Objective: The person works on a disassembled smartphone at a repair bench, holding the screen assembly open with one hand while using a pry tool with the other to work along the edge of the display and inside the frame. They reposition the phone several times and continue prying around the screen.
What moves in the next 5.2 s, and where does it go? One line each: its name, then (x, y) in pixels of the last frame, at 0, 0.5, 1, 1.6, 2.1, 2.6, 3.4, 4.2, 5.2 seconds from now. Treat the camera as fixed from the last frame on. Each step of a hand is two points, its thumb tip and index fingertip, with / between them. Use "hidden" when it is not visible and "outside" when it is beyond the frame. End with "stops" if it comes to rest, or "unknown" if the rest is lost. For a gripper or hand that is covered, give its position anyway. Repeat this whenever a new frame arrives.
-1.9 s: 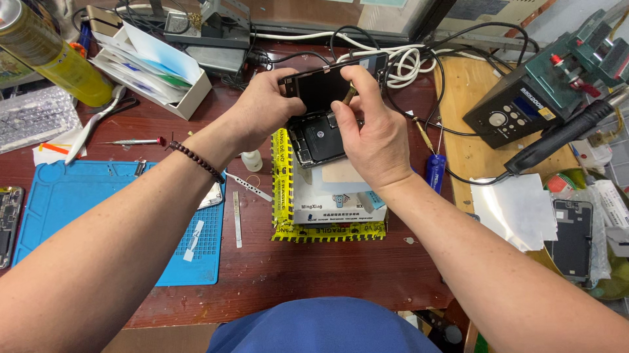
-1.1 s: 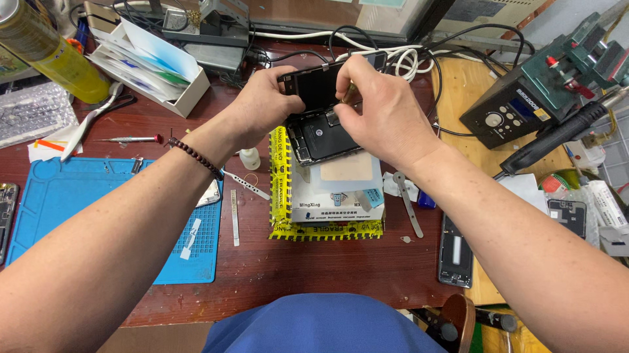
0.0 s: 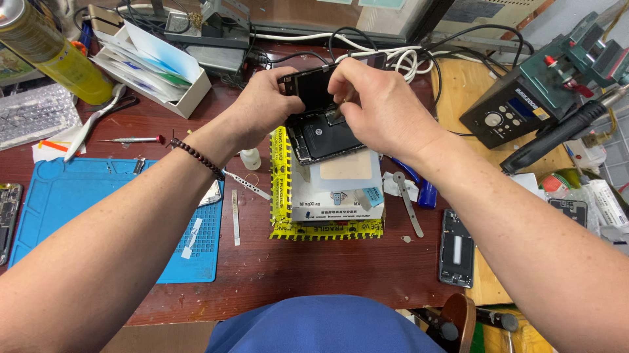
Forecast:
black smartphone with loose screen: (322, 105) (330, 104) (330, 104) (322, 103) (322, 105) (332, 104) (345, 120) (344, 132) (344, 132)
gold precision screwdriver: (349, 97) (365, 98) (365, 101) (351, 102) (348, 97) (367, 102) (376, 119) (366, 109) (401, 117)
left hand: (304, 109)/(309, 97) (303, 108)/(306, 99) (304, 109)/(307, 98) (304, 107)/(306, 97) (307, 62)/(319, 88) (294, 57)/(312, 79) (334, 146)/(322, 119) (256, 106)/(257, 107) (308, 127)/(314, 124)
right hand: (339, 105)/(340, 90) (361, 97)/(359, 83) (359, 99)/(360, 85) (341, 107)/(345, 93) (340, 106)/(338, 90) (367, 92)/(373, 78) (390, 103)/(392, 96) (380, 95)/(382, 85) (420, 106)/(423, 97)

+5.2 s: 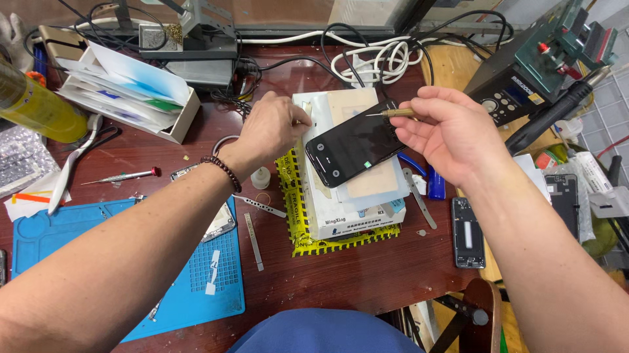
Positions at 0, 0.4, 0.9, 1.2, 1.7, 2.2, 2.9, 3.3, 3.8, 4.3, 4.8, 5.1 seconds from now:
gold precision screwdriver: (400, 113) (401, 113) (403, 116) (375, 84) (304, 95) (350, 61) (432, 66) (425, 66) (426, 68) (405, 78) (408, 69) (407, 70)
left hand: (302, 129)/(307, 126) (301, 133)/(304, 128) (305, 137)/(304, 130) (288, 122)/(286, 120) (264, 116)/(274, 109) (284, 102)/(282, 98) (378, 106)/(369, 97) (377, 100)/(373, 102) (362, 104)/(355, 107) (354, 112)/(347, 113) (353, 114)/(346, 116) (352, 117)/(346, 116)
right hand: (420, 101)/(420, 91) (420, 101)/(420, 91) (422, 104)/(423, 93) (378, 76)/(387, 58) (306, 101)/(295, 92) (343, 48)/(350, 22) (444, 40)/(464, 23) (437, 40)/(453, 25) (445, 50)/(470, 22) (416, 65)/(414, 63) (393, 70)/(457, 16) (390, 73)/(453, 17)

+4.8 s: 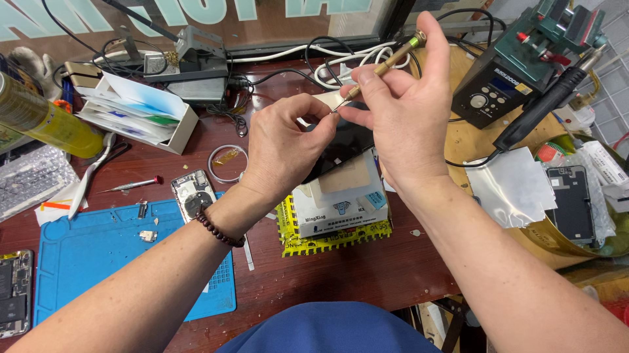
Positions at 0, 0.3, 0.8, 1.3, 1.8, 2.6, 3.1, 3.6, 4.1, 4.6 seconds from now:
black smartphone with loose screen: (342, 143) (342, 143) (342, 143) (342, 143) (342, 143) (340, 136) (335, 136) (336, 134) (327, 127) (323, 114)
gold precision screwdriver: (379, 71) (379, 71) (381, 71) (381, 71) (382, 72) (402, 75) (428, 91) (409, 104) (431, 77) (389, 110)
left hand: (333, 117)/(327, 119) (332, 119)/(327, 120) (334, 118)/(330, 119) (335, 119)/(329, 116) (338, 119)/(330, 118) (328, 175)/(323, 125) (314, 183)/(311, 133) (318, 183)/(312, 132) (307, 125)/(305, 118) (298, 107)/(302, 113)
right hand: (362, 72)/(422, 17) (360, 75)/(419, 18) (361, 75)/(420, 20) (363, 75)/(419, 19) (362, 76)/(418, 20) (386, 76)/(442, 25) (423, 90)/(462, 60) (401, 104)/(436, 79) (424, 78)/(472, 39) (378, 114)/(420, 75)

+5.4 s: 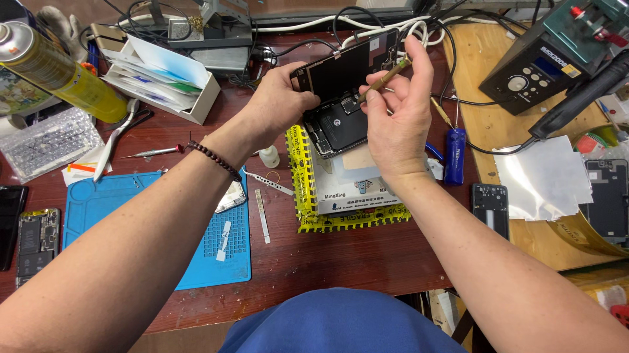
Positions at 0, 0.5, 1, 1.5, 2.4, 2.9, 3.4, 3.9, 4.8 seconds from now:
gold precision screwdriver: (383, 81) (381, 82) (380, 83) (364, 83) (377, 82) stops
right hand: (371, 91)/(408, 41) (369, 94)/(403, 43) (369, 95)/(402, 44) (355, 99)/(370, 50) (364, 96)/(398, 42) (364, 97)/(400, 41) stops

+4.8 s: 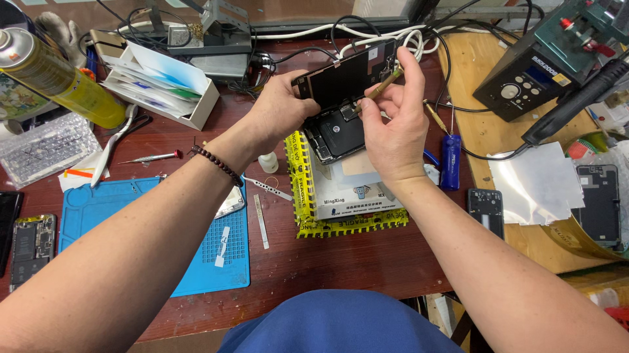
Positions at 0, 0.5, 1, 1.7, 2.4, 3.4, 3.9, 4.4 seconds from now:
gold precision screwdriver: (377, 89) (377, 89) (380, 88) (381, 87) (366, 90) stops
left hand: (320, 109)/(324, 97) (328, 109)/(329, 95) (340, 105)/(305, 75) (322, 93)/(308, 59) (318, 99)/(320, 66) (312, 104)/(324, 67) stops
right hand: (366, 102)/(401, 50) (364, 102)/(399, 49) (366, 100)/(402, 49) (365, 101)/(404, 50) (355, 105)/(374, 54) (362, 99)/(374, 52) (358, 99)/(369, 54) (359, 96)/(368, 52)

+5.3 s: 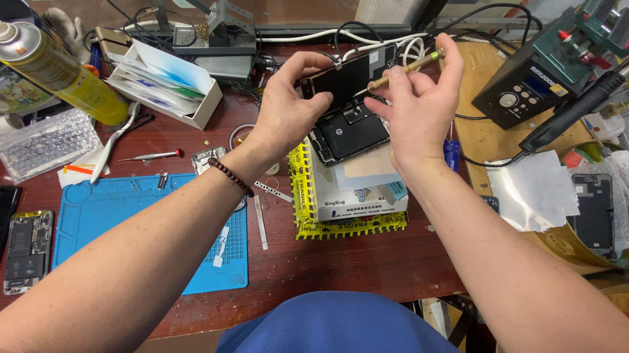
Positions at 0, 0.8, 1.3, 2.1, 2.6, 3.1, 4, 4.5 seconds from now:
black smartphone with loose screen: (346, 96) (346, 115) (345, 112) (344, 112) (345, 111) (346, 101) (347, 98) (340, 100)
gold precision screwdriver: (398, 73) (379, 57) (383, 61) (381, 64) (382, 64) (404, 73) (440, 177) (418, 149)
left hand: (327, 95)/(328, 63) (339, 98)/(336, 99) (340, 100)/(339, 100) (338, 103)/(337, 100) (340, 103)/(336, 99) (331, 100)/(333, 97) (313, 67)/(317, 86) (305, 73)/(309, 92)
right hand: (395, 72)/(436, 39) (375, 61)/(416, 9) (380, 61)/(422, 17) (379, 64)/(418, 21) (380, 63)/(420, 21) (404, 71)/(445, 35) (433, 173)/(441, 177) (411, 152)/(420, 148)

